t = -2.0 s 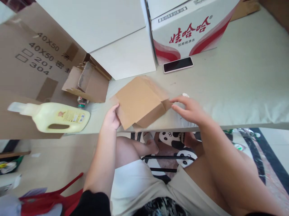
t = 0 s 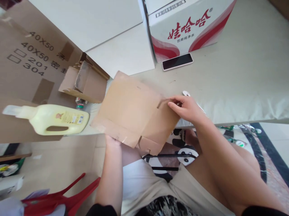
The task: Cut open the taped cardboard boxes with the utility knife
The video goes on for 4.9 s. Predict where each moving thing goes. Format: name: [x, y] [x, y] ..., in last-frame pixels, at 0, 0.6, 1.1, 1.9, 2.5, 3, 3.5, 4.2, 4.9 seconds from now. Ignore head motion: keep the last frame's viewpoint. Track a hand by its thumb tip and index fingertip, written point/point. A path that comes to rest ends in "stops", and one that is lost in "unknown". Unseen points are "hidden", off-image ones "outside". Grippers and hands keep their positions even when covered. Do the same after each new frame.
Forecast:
small brown cardboard box: [135, 115] [143, 105] [164, 86] outside [247, 10] stops
small brown cardboard box: [85, 83] [85, 83] [85, 83] [85, 83] [85, 83] [89, 87] [124, 93] [156, 114] [151, 113]
right hand: [168, 104]/[167, 103] [172, 97]/[175, 99] [176, 98]/[183, 105] [278, 26]/[276, 23] [170, 77]/[171, 75] [83, 107]/[73, 96] [105, 93]/[105, 87] [162, 106]/[176, 88] [174, 113]/[168, 106]

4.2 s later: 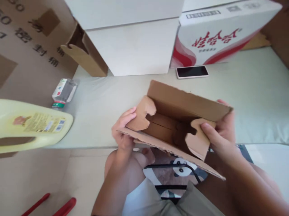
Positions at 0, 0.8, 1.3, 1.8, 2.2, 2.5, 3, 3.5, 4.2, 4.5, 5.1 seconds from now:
white utility knife: [213, 120] [213, 120] [213, 120] [213, 120] [213, 120] [213, 120] [204, 119] outside [266, 154] [277, 154] [232, 127]
small brown cardboard box: [174, 127] [169, 125] [148, 133] [164, 104] [162, 113] [164, 108] [167, 110] [178, 115] stops
left hand: [131, 127]/[136, 116] [163, 127]/[162, 116] unknown
right hand: [201, 123]/[217, 104] [221, 135]/[207, 124] [225, 149]/[184, 134] [260, 176]/[247, 149] [203, 169]/[191, 164] [210, 146]/[200, 146] [206, 126]/[201, 122] [280, 124]/[277, 129] [218, 134]/[206, 131] [220, 134]/[210, 133] unknown

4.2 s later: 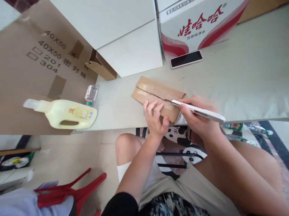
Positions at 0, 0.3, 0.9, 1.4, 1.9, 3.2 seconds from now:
white utility knife: [198, 111] [203, 109] [196, 100] [193, 97] [199, 101] [199, 101]
small brown cardboard box: [159, 99] [160, 99] [160, 100] [150, 108] [149, 106] [153, 102]
left hand: [167, 118]/[164, 104] [167, 118]/[164, 104] [164, 118]/[163, 105] [134, 125]/[140, 114] [132, 119]/[132, 115] [135, 120]/[132, 107]

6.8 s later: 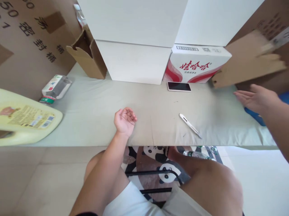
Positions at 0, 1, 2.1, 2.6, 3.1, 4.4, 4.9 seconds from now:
brown cardboard box with tape patches: [88, 55] [83, 61] [160, 116] [160, 117] [155, 117] [159, 116] [157, 115]
left hand: [122, 109]/[129, 112] [75, 115]/[87, 116] [108, 111]/[121, 98] [117, 114]/[116, 114] [126, 116]/[123, 107] [141, 112]/[141, 102] [137, 111]/[128, 99]

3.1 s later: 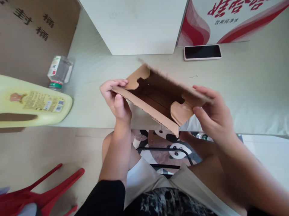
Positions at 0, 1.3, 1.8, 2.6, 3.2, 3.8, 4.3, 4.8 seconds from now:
brown cardboard box with tape patches: hidden [170, 96] [167, 94] [163, 101] [167, 102] [165, 104] [178, 102] [165, 93]
left hand: [118, 97]/[117, 85] [140, 91]/[141, 77] [135, 89]/[125, 74] [131, 93]/[128, 87] [132, 94]/[134, 77] [133, 93]/[135, 79] [134, 92]/[140, 88] [121, 88]/[128, 84]
right hand: [192, 108]/[198, 86] [197, 113]/[188, 96] [191, 111]/[186, 97] [195, 110]/[186, 99] [197, 111]/[187, 99] [191, 110]/[189, 98] [194, 112]/[189, 98] [208, 96]/[201, 85]

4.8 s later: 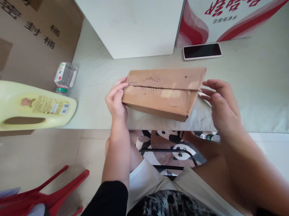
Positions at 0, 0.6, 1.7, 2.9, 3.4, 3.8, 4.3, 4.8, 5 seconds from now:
white utility knife: [205, 101] [205, 101] [205, 101] [208, 101] [212, 104] [209, 110] [203, 121] [199, 122] [204, 121]
brown cardboard box with tape patches: [163, 93] [171, 66] [165, 83] stops
left hand: [121, 89]/[128, 85] [134, 86]/[146, 97] [159, 109]/[165, 98] [158, 110]/[170, 95] [159, 110]/[167, 95] [158, 110]/[166, 98] stops
right hand: [208, 94]/[201, 84] [191, 118]/[185, 92] [179, 121]/[172, 107] [204, 104]/[207, 99] [206, 103]/[207, 105] unknown

